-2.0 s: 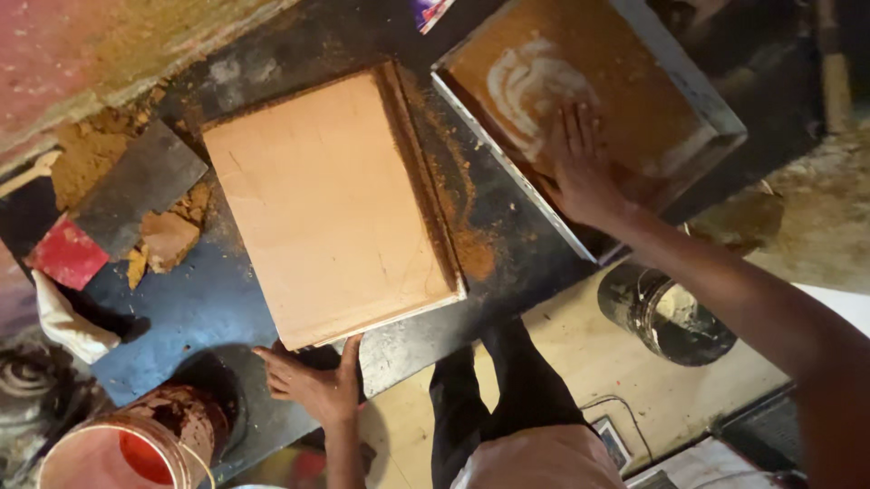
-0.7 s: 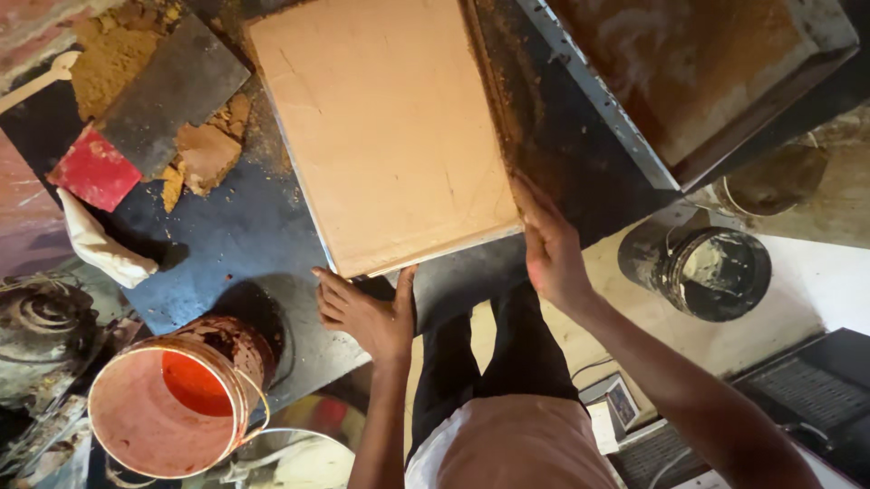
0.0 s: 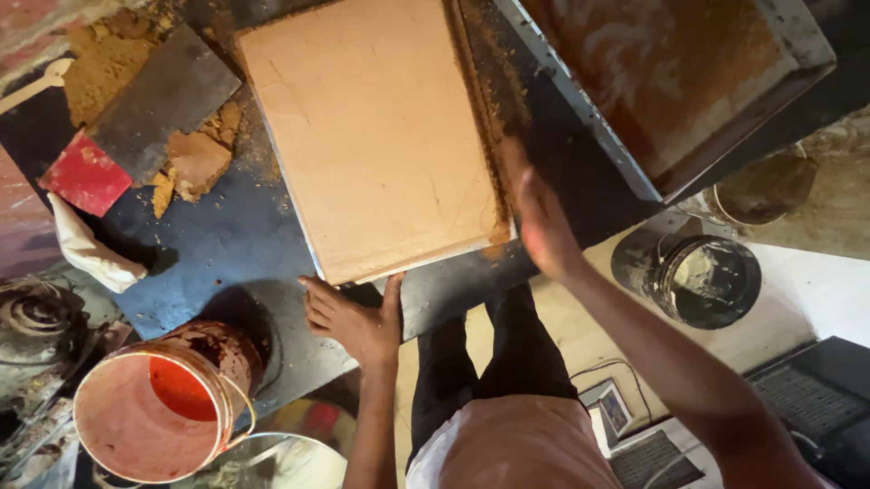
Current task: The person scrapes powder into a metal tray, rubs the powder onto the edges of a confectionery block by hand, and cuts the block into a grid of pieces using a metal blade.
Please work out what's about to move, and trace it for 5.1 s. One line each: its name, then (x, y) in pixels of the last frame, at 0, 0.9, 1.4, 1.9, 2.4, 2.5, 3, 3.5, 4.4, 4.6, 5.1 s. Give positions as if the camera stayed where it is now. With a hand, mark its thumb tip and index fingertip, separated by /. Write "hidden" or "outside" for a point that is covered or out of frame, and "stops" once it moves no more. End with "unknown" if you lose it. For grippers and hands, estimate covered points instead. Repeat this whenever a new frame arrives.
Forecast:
tan rectangular confectionery block on a board: (374, 134) (374, 134) (374, 134) (374, 134) (374, 134) (374, 134) (374, 134) (396, 128) (432, 173) (437, 187) (374, 217)
left hand: (402, 274)/(299, 281) (394, 276)/(287, 288) (396, 270)/(292, 282) (390, 275)/(292, 287) (374, 282)/(285, 295) (364, 287)/(278, 290) (308, 271)/(296, 266) (316, 245)/(352, 247) (355, 320)/(432, 300) (391, 341)/(459, 305) (417, 346)/(484, 286)
right hand: (527, 177)/(509, 143) (464, 64)/(454, 7) (525, 253)/(504, 190) (513, 319)/(480, 270) (535, 212)/(536, 167) (522, 178)/(519, 143) (513, 140)/(507, 141) (530, 123)/(522, 133) (591, 231)/(559, 224) (594, 213)/(583, 210) (501, 122)/(482, 119)

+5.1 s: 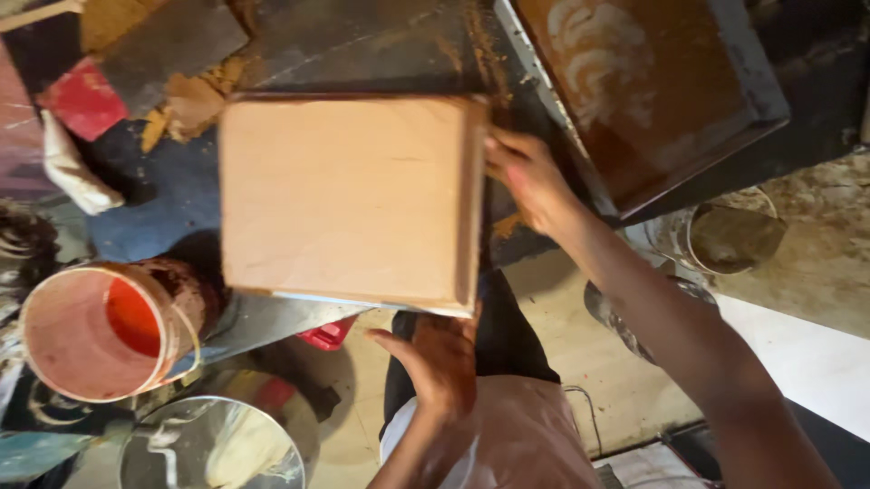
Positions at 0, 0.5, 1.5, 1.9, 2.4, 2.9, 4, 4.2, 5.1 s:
tan rectangular confectionery block on a board: (349, 200) (316, 176) (306, 153) stops
left hand: (369, 333)/(446, 289) (362, 290)/(406, 230) (386, 258)/(447, 245) (394, 311)/(419, 287) (243, 306)/(188, 287) (229, 317)/(177, 282) (235, 306)/(176, 276) (233, 307)/(176, 275) (236, 304)/(183, 270)
right hand: (486, 138)/(471, 133) (471, 205)/(506, 148) (537, 66)/outside (499, 52)/(511, 25) (558, 57)/(577, 45) (606, 44)/(605, 57) (386, 43)/(376, 22) (399, 63)/(382, 45) (548, 138)/(530, 121)

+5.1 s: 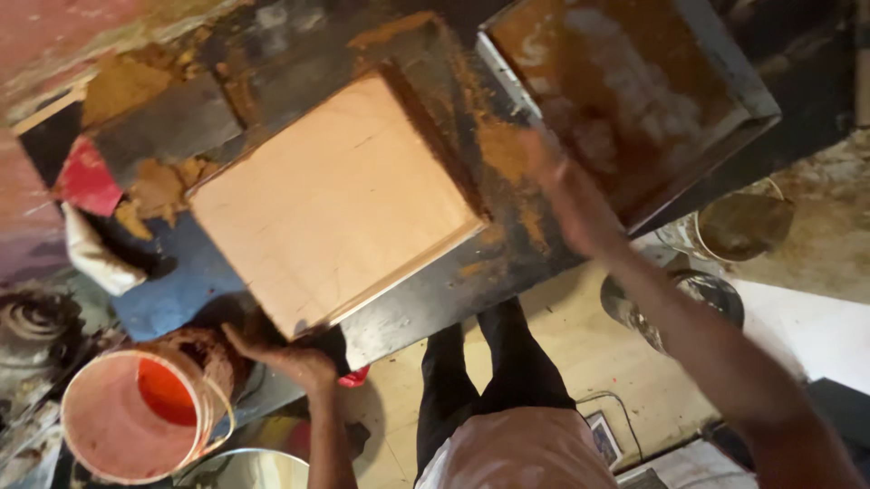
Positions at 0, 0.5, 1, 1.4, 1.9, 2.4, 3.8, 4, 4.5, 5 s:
tan rectangular confectionery block on a board: (337, 204) (337, 204) (337, 204) (337, 204) (337, 204) (337, 204) (337, 204) (342, 199) (358, 201) (372, 234)
left hand: (284, 353)/(227, 325) (281, 352)/(221, 325) (290, 346)/(225, 326) (294, 348)/(228, 327) (292, 351)/(229, 320) (287, 347)/(230, 317) (252, 355)/(236, 325) (273, 365)/(265, 333) (154, 240)/(157, 214) (237, 323)/(208, 313)
right hand: (564, 160)/(541, 145) (574, 73)/(546, 37) (588, 77)/(603, 53) (412, 62)/(395, 53) (444, 146)/(432, 124) (484, 242)/(481, 196) (522, 154)/(504, 138) (526, 138)/(521, 126) (491, 226)/(493, 214) (493, 207)/(494, 184)

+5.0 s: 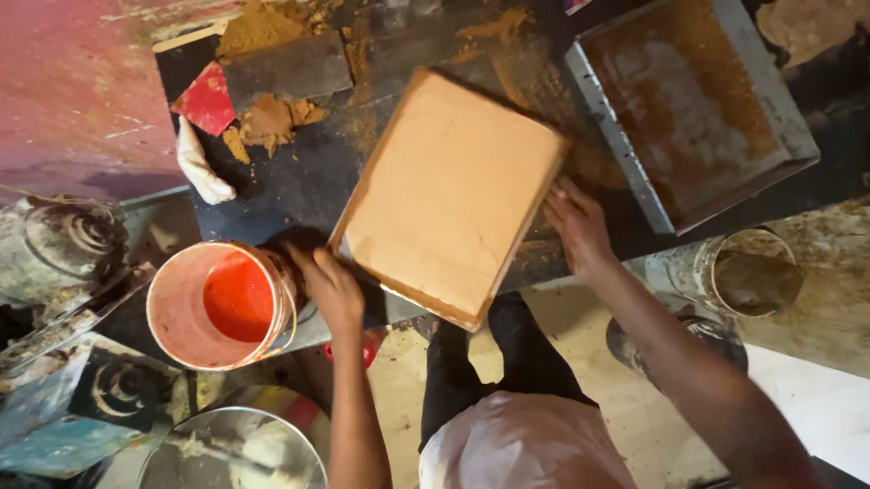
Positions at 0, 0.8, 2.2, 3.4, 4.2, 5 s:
tan rectangular confectionery block on a board: (450, 197) (408, 184) (423, 145) stops
left hand: (320, 251)/(289, 243) (412, 308)/(314, 308) (421, 303)/(303, 279) (381, 302)/(289, 290) (373, 293)/(285, 289) (379, 285)/(292, 270)
right hand: (562, 192)/(561, 177) (522, 121)/(556, 72) (501, 26)/(483, 25) (651, 137)/(674, 90) (585, 88)/(598, 60) (539, 83)/(520, 85)

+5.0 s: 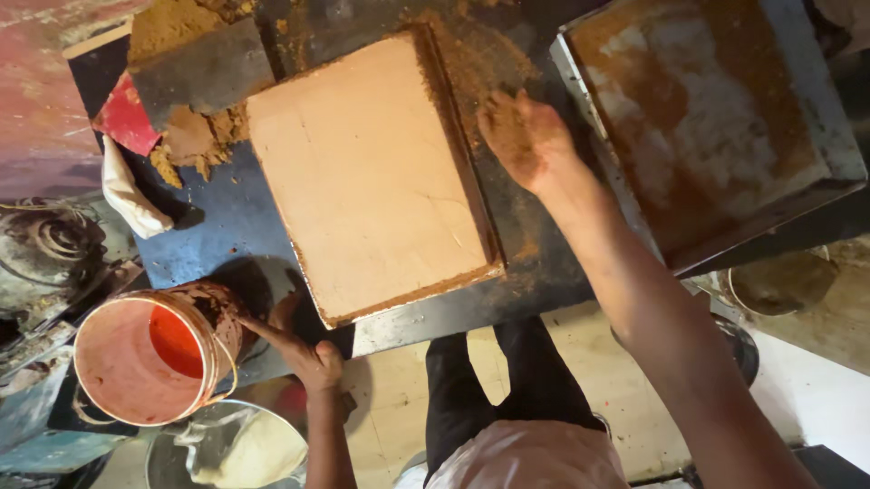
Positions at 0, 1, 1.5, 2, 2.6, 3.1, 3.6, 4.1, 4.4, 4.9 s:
left hand: (326, 340)/(234, 318) (325, 344)/(240, 313) (316, 350)/(230, 323) (318, 332)/(229, 322) (326, 338)/(237, 313) (330, 341)/(249, 309) (326, 340)/(251, 306) (323, 335)/(246, 307) (328, 337)/(248, 304) (325, 325)/(249, 293)
right hand: (523, 85)/(501, 87) (486, 204)/(467, 167) (645, 138)/(656, 99) (610, 95)/(576, 61) (659, 102)/(661, 88) (488, 198)/(479, 175) (498, 279)/(495, 240) (650, 137)/(661, 98) (622, 135)/(639, 85) (671, 106)/(672, 85)

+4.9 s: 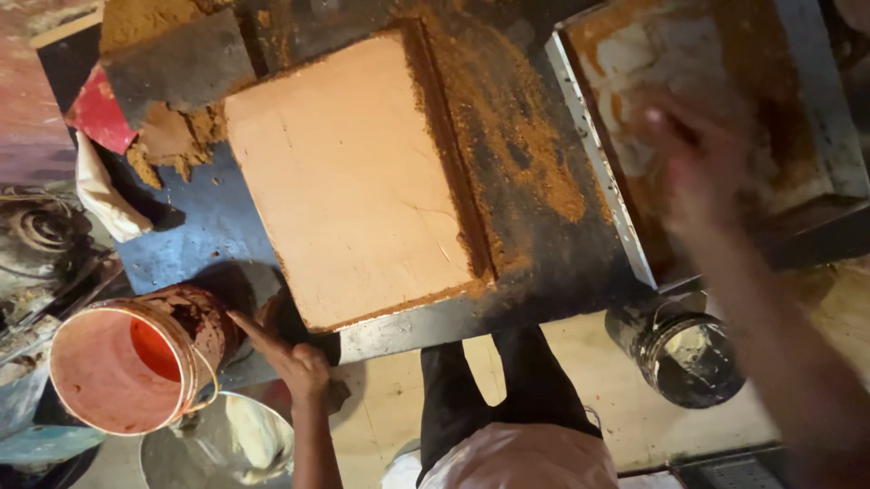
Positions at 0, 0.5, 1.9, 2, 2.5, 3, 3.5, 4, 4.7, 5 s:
left hand: (299, 348)/(223, 315) (256, 359)/(202, 307) (227, 374)/(200, 303) (211, 376)/(208, 296) (224, 390)/(207, 314) (242, 385)/(199, 322) (276, 370)/(212, 321) (292, 359)/(218, 319) (288, 365)/(220, 319) (289, 369)/(223, 319)
right hand: (649, 126)/(652, 103) (410, 76)/(399, 45) (425, 389)/(415, 335) (390, 410)/(369, 355) (366, 412)/(325, 350) (488, 356)/(465, 287) (473, 113)/(466, 84) unknown

